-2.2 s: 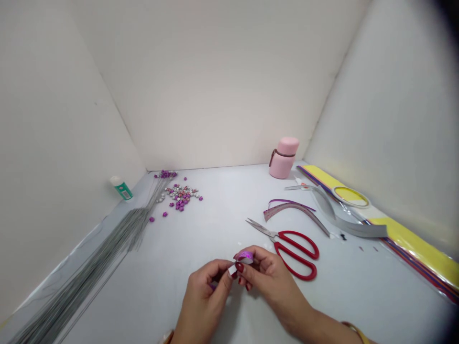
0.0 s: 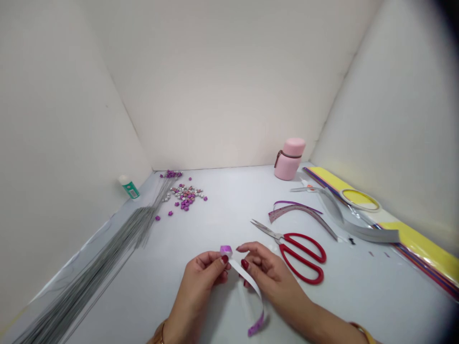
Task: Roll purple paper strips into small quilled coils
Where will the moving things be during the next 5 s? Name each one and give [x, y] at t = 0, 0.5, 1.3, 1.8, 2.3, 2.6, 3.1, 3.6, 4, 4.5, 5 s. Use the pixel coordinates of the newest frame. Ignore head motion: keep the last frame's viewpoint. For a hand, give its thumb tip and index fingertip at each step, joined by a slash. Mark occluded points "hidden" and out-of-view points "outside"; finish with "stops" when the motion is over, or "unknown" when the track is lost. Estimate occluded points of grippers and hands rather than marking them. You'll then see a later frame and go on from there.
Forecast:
purple paper strip with white back: [241, 271] [232, 267] [233, 266] [246, 281] [247, 265] [247, 252] [250, 260] [245, 250] [245, 252] [247, 250] [250, 247]
left hand: [229, 257]/[230, 266] [224, 252]/[224, 270] [228, 258]/[229, 264] [239, 273]/[247, 288] [244, 278]/[246, 297] [244, 277]/[251, 298] [245, 281]/[252, 297] [240, 282]/[247, 288] [243, 284]/[251, 292] [245, 274]/[250, 279] [250, 279]/[250, 281]
right hand: [244, 263]/[237, 259] [242, 268]/[246, 288] [236, 267]/[240, 286] [243, 258]/[242, 271] [248, 250]/[243, 263] [246, 253]/[246, 270] [250, 246]/[250, 263] [245, 253]/[249, 275] [243, 262]/[253, 282] [244, 253]/[250, 272] [246, 262]/[257, 284]

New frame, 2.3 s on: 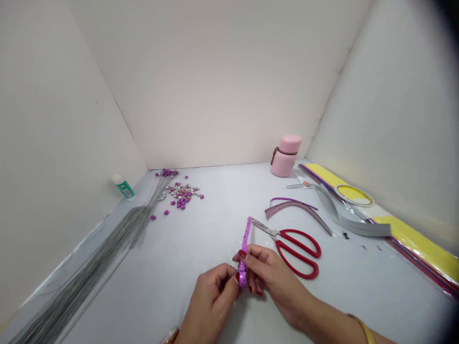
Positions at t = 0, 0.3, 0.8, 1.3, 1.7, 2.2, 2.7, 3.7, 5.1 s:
purple paper strip with white back: [243, 263] [243, 249] [246, 258] [241, 247] [241, 250] [243, 248] [246, 245] [243, 249] [232, 251]
left hand: [240, 275]/[243, 294] [241, 274]/[248, 295] [241, 278]/[248, 294] [236, 279]/[243, 285] [240, 282]/[247, 289] [242, 272]/[246, 277] [246, 277]/[246, 278] [246, 279]/[251, 282] [242, 278]/[245, 284]
right hand: [244, 248]/[239, 260] [242, 251]/[243, 267] [247, 244]/[246, 260] [241, 250]/[245, 272] [239, 259]/[249, 279] [241, 251]/[246, 269] [242, 259]/[253, 280] [240, 255]/[246, 273] [238, 257]/[241, 270]

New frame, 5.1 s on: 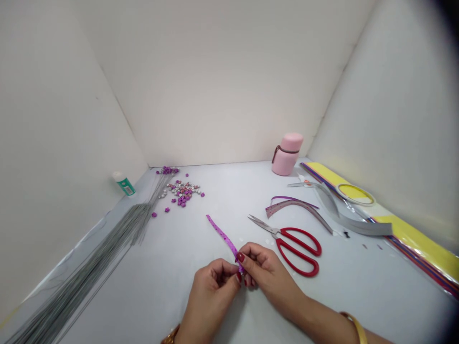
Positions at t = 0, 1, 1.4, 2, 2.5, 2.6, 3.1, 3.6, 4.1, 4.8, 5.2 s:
purple paper strip with white back: [232, 248] [236, 247] [237, 261] [234, 257] [235, 253] [236, 254] [233, 248] [233, 261] [261, 314] [233, 264] [239, 264]
left hand: [242, 275]/[245, 281] [242, 267]/[245, 266] [240, 265]/[236, 261] [238, 267]/[235, 269] [233, 263]/[232, 256] [234, 267]/[237, 258] [236, 263]/[235, 270] [234, 265]/[240, 262] [232, 259]/[233, 257] [231, 258]/[235, 265] [232, 256]/[235, 266]
right hand: [239, 254]/[242, 267] [240, 251]/[241, 262] [243, 261]/[231, 259] [240, 259]/[237, 266] [237, 262]/[230, 266] [238, 261]/[231, 266] [239, 261]/[235, 267] [237, 263]/[238, 274] [235, 265]/[234, 272] stops

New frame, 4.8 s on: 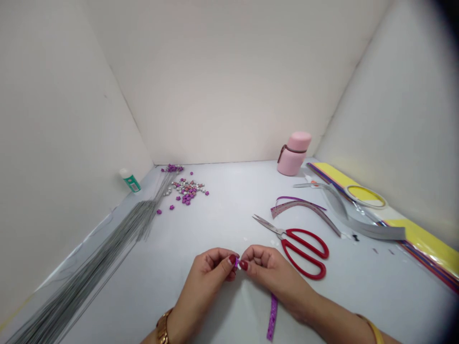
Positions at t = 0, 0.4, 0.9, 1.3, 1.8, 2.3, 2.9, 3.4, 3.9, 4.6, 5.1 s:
purple paper strip with white back: [238, 264] [244, 263] [269, 326] [258, 286] [240, 259] [240, 262] [240, 262] [238, 263] [245, 278] [238, 266] [242, 280]
left hand: [236, 257]/[240, 264] [238, 255]/[240, 266] [233, 264]/[239, 265] [233, 268]/[241, 262] [237, 262]/[241, 256] [236, 259]/[240, 264] [234, 259]/[242, 255] [233, 256]/[236, 259] [235, 267]/[244, 263] [236, 259]/[238, 262] [237, 270]/[246, 263]
right hand: [241, 263]/[243, 269] [241, 264]/[240, 268] [240, 263]/[241, 274] [241, 263]/[239, 270] [243, 258]/[239, 267] [240, 262]/[241, 276] [241, 258]/[236, 266] [239, 265]/[236, 277] [241, 259]/[237, 265] [237, 265]/[238, 277] [245, 254]/[240, 272]

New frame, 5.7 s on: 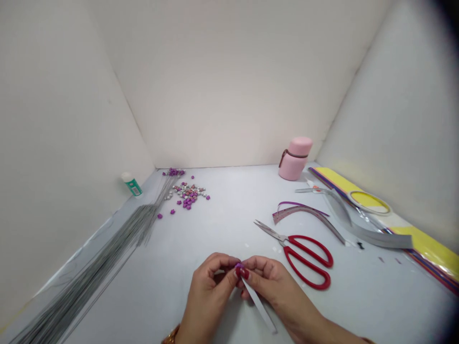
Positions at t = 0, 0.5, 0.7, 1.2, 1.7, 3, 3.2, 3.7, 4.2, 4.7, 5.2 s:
purple paper strip with white back: [239, 268] [238, 266] [239, 266] [242, 265] [239, 264] [240, 270] [249, 279] [239, 266] [242, 270] [243, 269] [240, 267]
right hand: [242, 266]/[240, 274] [240, 268]/[242, 285] [242, 268]/[239, 279] [243, 264]/[240, 269] [240, 271]/[241, 281] [243, 268]/[241, 279] [247, 260]/[243, 276] [240, 270]/[239, 278] [241, 267]/[239, 281] [244, 262]/[239, 279] [241, 275]/[239, 285]

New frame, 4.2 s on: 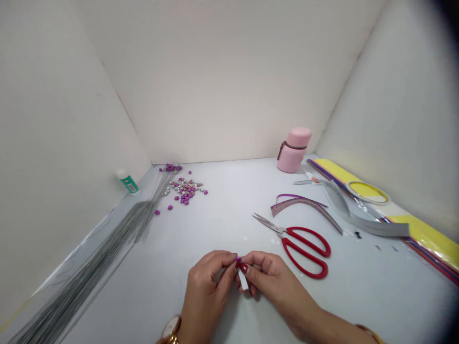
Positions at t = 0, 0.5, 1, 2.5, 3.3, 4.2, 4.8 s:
left hand: [234, 266]/[242, 265] [237, 263]/[243, 268] [232, 259]/[235, 260] [236, 260]/[237, 256] [240, 264]/[243, 260] [243, 262]/[246, 257] [241, 262]/[244, 254]
right hand: [239, 261]/[236, 275] [242, 256]/[237, 272] [238, 269]/[237, 279] [240, 265]/[243, 277] [240, 264]/[245, 275] [243, 264]/[248, 266] [243, 259]/[248, 260]

